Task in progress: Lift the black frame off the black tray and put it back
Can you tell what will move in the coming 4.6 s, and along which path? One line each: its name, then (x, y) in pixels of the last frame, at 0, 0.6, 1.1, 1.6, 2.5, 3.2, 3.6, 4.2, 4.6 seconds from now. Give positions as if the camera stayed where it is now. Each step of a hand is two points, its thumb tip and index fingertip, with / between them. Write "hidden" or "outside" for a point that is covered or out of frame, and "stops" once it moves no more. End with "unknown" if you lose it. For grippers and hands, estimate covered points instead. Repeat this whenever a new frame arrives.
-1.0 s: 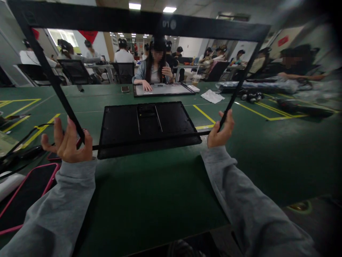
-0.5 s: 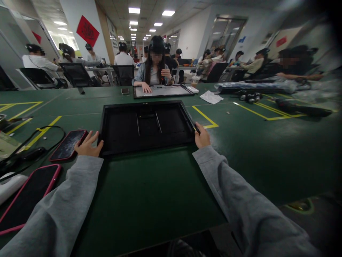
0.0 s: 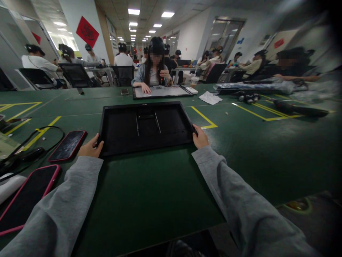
black rectangular frame: (146, 129) (146, 129) (145, 130) (174, 116) (164, 125) (148, 132) (148, 105) (148, 130) (148, 132)
black tray: (147, 130) (147, 130) (146, 131) (175, 118) (165, 126) (150, 132) stops
left hand: (103, 142)/(97, 135) (102, 141)/(97, 134) (101, 142)/(99, 135) (150, 130)/(144, 123) (126, 140)/(122, 131) (102, 144)/(100, 138) (96, 142)/(83, 130) (103, 144)/(101, 138) (102, 146)/(100, 140)
right hand: (194, 133)/(192, 124) (194, 132)/(192, 125) (196, 129)/(195, 124) (195, 129)/(191, 125) (197, 129)/(194, 125) (196, 132)/(194, 124) (212, 123)/(215, 110) (196, 132)/(194, 123) (195, 132)/(193, 124)

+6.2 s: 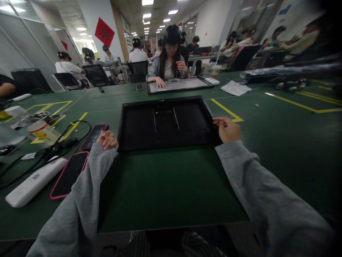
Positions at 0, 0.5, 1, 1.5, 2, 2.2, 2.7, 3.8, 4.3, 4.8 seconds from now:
black rectangular frame: (167, 124) (167, 124) (166, 124) (164, 122) (163, 103) (164, 122) (165, 125) (189, 112) (196, 110) (171, 124)
black tray: (167, 125) (167, 125) (167, 125) (167, 125) (167, 125) (167, 125) (167, 125) (191, 113) (197, 110) (172, 126)
left hand: (103, 129)/(104, 138) (102, 127)/(107, 132) (121, 136)/(117, 135) (119, 133)/(116, 129) (115, 131)/(110, 125) (120, 134)/(116, 130) (122, 137)/(118, 134) (156, 125)/(150, 122) (169, 126)/(162, 122) (133, 139)/(128, 134)
right hand: (222, 122)/(214, 119) (220, 123)/(212, 121) (217, 125)/(215, 118) (217, 125)/(219, 115) (229, 118)/(235, 103) (217, 124)/(218, 115) (216, 128)/(214, 117) (213, 123)/(208, 119) (214, 125)/(209, 121) (224, 132)/(225, 123)

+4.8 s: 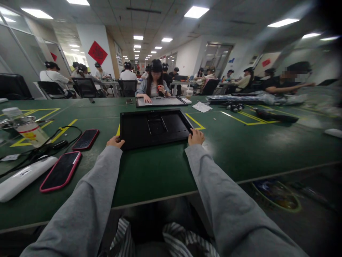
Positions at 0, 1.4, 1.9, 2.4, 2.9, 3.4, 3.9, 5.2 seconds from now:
black rectangular frame: (154, 129) (143, 107) (144, 133) (145, 133) (144, 135) (144, 135) (144, 135) (168, 123)
black tray: (155, 130) (144, 134) (144, 134) (144, 134) (144, 135) (144, 136) (144, 135) (168, 124)
left hand: (123, 141)/(119, 137) (95, 138)/(86, 131) (105, 143)/(105, 141) (105, 143)/(104, 144) (132, 156)/(131, 143) (134, 153)/(136, 151) (135, 154)/(136, 148) (146, 135)/(142, 134)
right hand: (191, 135)/(191, 129) (196, 132)/(201, 121) (187, 137)/(186, 130) (187, 137)/(185, 132) (164, 141)/(169, 128) (158, 149)/(156, 145) (157, 149)/(158, 146) (163, 142)/(163, 141)

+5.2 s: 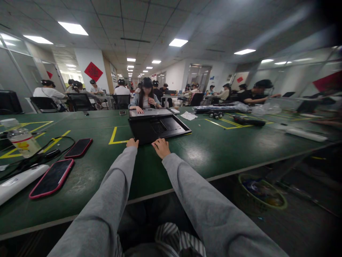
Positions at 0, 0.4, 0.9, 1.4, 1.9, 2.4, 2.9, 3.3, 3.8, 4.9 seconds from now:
black rectangular frame: (158, 128) (153, 132) (139, 138) (138, 133) (137, 126) (138, 138) (138, 139) (139, 139) (138, 138) (141, 137)
black tray: (158, 129) (153, 132) (139, 139) (139, 139) (139, 139) (139, 139) (139, 139) (139, 139) (138, 139) (141, 137)
left hand: (138, 140)/(135, 140) (127, 144)/(124, 143) (102, 150)/(99, 150) (99, 143)/(99, 142) (97, 141)/(96, 138) (101, 148)/(100, 149) (104, 152)/(100, 151) (103, 147)/(98, 145) (124, 159)/(125, 153) (130, 144)/(125, 150)
right hand: (153, 144)/(153, 145) (161, 141)/(160, 142) (174, 142)/(175, 136) (178, 138)/(178, 131) (179, 136)/(181, 127) (174, 140)/(174, 134) (175, 141)/(175, 135) (175, 140)/(176, 135) (152, 149)/(153, 146) (150, 139)/(153, 144)

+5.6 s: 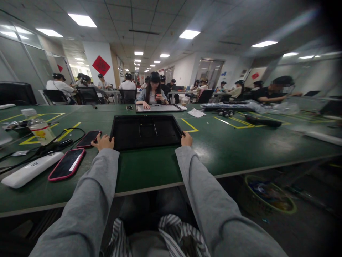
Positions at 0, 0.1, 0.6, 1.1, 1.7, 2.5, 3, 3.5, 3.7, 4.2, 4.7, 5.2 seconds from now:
black rectangular frame: (146, 132) (146, 128) (147, 125) (147, 133) (147, 132) (147, 132) (147, 132) (147, 132) (147, 132) (147, 132) (149, 125) (147, 116)
left hand: (113, 138)/(113, 138) (112, 135)/(111, 134) (112, 133)/(111, 131) (114, 138)/(113, 139) (111, 132)/(93, 127) (121, 136)/(105, 128) (124, 140)/(113, 129) (123, 142)/(113, 132) (123, 142)/(113, 133) (119, 139)/(110, 133) (112, 136)/(110, 135) (108, 134)/(103, 130)
right hand: (183, 136)/(183, 131) (184, 134)/(184, 128) (186, 134)/(187, 125) (183, 137)/(182, 131) (185, 132)/(193, 126) (173, 134)/(182, 126) (168, 139)/(175, 128) (168, 139)/(174, 132) (167, 139)/(172, 134) (169, 138)/(175, 130) (186, 136)/(188, 130) (187, 133)/(192, 126)

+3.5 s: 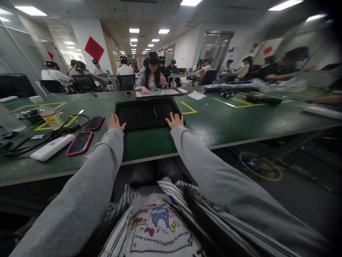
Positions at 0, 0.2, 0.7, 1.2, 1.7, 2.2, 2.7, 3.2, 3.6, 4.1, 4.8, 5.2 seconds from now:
black rectangular frame: (148, 114) (148, 114) (148, 114) (149, 107) (146, 97) (149, 111) (146, 116) (146, 115) (146, 109) (146, 114) stops
left hand: (126, 123)/(116, 115) (126, 124)/(116, 117) (122, 122)/(113, 117) (115, 118)/(113, 118) (112, 117)/(106, 113) (117, 122)/(113, 120) (114, 122)/(111, 120) (114, 122)/(111, 121) (113, 119)/(110, 116) (115, 121)/(113, 119) stops
right hand: (167, 119)/(172, 112) (166, 119)/(171, 115) (168, 118)/(174, 110) (184, 115)/(186, 110) (185, 112)/(189, 105) (182, 118)/(183, 112) (180, 116)/(181, 114) (180, 117)/(180, 114) (182, 115)/(183, 110) (181, 117)/(181, 113) stops

